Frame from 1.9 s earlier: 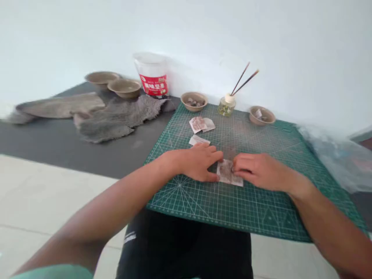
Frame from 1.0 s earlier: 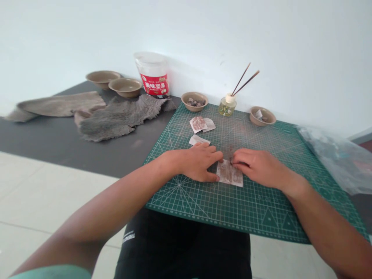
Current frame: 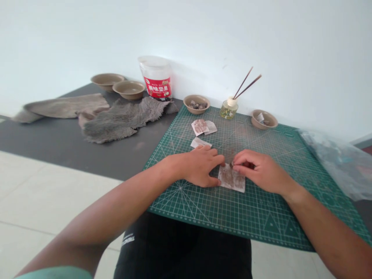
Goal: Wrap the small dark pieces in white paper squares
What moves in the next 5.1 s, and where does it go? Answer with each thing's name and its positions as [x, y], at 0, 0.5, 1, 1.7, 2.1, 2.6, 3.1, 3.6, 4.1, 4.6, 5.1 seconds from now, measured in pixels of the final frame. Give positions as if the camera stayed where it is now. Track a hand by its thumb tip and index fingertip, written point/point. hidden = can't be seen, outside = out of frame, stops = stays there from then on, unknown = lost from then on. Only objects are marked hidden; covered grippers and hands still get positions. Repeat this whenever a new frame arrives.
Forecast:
small dark grey stone piece: [232, 164] [248, 152] [255, 148] [254, 154] [254, 155] [250, 153] [251, 154] [251, 154] [252, 150] stops
left hand: [220, 184]/[222, 168] [245, 160]/[240, 152] [257, 158]/[250, 146] [257, 161]/[249, 152] [261, 164]/[249, 153] [258, 161]/[255, 155] [261, 156]/[259, 155] [246, 139]/[248, 142] [238, 144]/[247, 138] [255, 158]/[258, 155] [253, 160]/[252, 162]
right hand: [235, 167]/[235, 168] [254, 153]/[247, 146] [264, 148]/[261, 143] [258, 154]/[250, 145] [259, 153]/[245, 153] [257, 152]/[245, 153] [256, 152]/[244, 154] [258, 154]/[245, 155] [259, 149]/[248, 150] [259, 149]/[255, 157] [259, 151]/[254, 156]

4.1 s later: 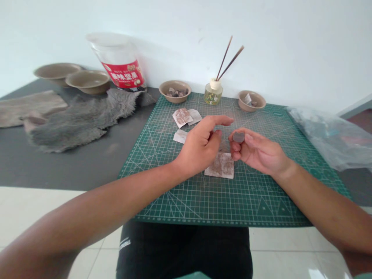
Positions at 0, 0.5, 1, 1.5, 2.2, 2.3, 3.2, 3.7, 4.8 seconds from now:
small dark grey stone piece: [238, 137] [239, 138] [240, 138] [243, 144] [239, 144] [239, 143] [220, 159] [219, 158] [215, 164]
left hand: [222, 132]/[232, 124] [242, 146]/[245, 142] [240, 148]/[239, 151] [247, 154]/[240, 145] [242, 149]/[246, 142] [242, 149]/[246, 140] [213, 169]/[215, 155] [214, 171]/[212, 156] [215, 170]/[227, 137]
right hand: [246, 135]/[235, 138] [246, 135]/[242, 145] [246, 137]/[240, 144] [250, 143]/[236, 143] [246, 140]/[234, 146] [244, 139]/[232, 142] [221, 163]/[221, 160] [222, 163]/[219, 162] [220, 165]/[218, 168]

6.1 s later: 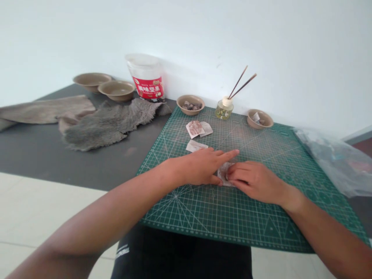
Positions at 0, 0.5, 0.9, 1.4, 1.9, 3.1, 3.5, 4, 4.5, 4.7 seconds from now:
small dark grey stone piece: [227, 176] [232, 163] [233, 167] [224, 171] [228, 177] [226, 175] [226, 172] [228, 167] [227, 165] [225, 175]
right hand: [231, 177]/[230, 180] [234, 170]/[234, 173] [233, 173]/[231, 175] [232, 176]/[228, 178] [232, 183]/[231, 186] [232, 179]/[230, 183] [232, 175]/[228, 177] [231, 172]/[229, 174] [230, 169]/[228, 171] [230, 177]/[228, 179]

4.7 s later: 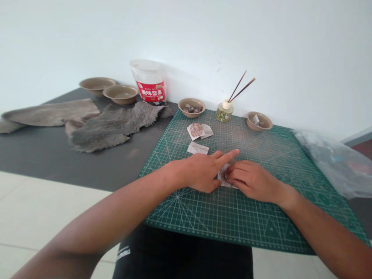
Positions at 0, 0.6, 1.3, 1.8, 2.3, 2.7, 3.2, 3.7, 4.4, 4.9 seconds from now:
small dark grey stone piece: [226, 176] [226, 176] [224, 176] [230, 166] [227, 175] [227, 172] [232, 166] [228, 180] [233, 177] [223, 175]
left hand: [219, 182]/[239, 149] [219, 183]/[220, 170] [221, 184]/[218, 166] stops

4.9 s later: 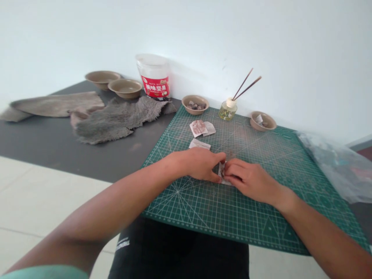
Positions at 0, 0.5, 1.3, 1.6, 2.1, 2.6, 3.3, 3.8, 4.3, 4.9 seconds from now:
small dark grey stone piece: [224, 173] [231, 162] [228, 175] [234, 174] [229, 164] [230, 179] [226, 173] [236, 176] [227, 168] [226, 171]
right hand: [230, 176]/[228, 178] [233, 170]/[234, 173] [231, 175]/[230, 178] [235, 177]/[235, 180] [234, 171]/[233, 174] [234, 178]/[234, 182] [234, 174]/[233, 176] [236, 176]/[237, 179] [235, 173]/[233, 175] [234, 174]/[233, 175]

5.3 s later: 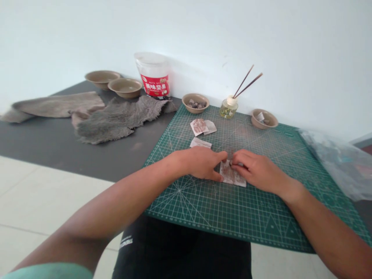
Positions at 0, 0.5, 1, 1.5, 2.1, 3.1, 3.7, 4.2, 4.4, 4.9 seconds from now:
small dark grey stone piece: [231, 163] [226, 174] [236, 167] [232, 162] [232, 161] [238, 165] [237, 161] [228, 169] [231, 179] [238, 164]
right hand: [237, 171]/[237, 173] [234, 174]/[233, 176] [235, 173]/[236, 175] [235, 170]/[235, 173] [236, 168]/[235, 169] [238, 173]/[239, 175] [238, 170]/[237, 171] [236, 173]/[235, 175] [235, 178]/[235, 182] [239, 172]/[240, 175]

